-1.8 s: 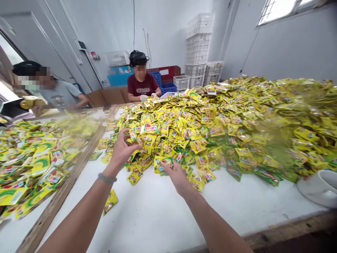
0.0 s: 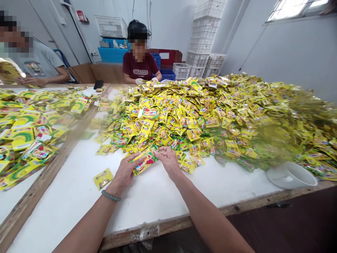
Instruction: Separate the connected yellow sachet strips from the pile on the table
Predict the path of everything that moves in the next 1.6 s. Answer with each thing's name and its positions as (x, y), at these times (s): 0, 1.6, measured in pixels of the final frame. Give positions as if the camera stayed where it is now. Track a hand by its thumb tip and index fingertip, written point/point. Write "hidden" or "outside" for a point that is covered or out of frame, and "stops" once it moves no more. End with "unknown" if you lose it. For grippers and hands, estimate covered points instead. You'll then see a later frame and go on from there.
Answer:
left hand: (146, 157)/(145, 152) (135, 155)/(132, 155)

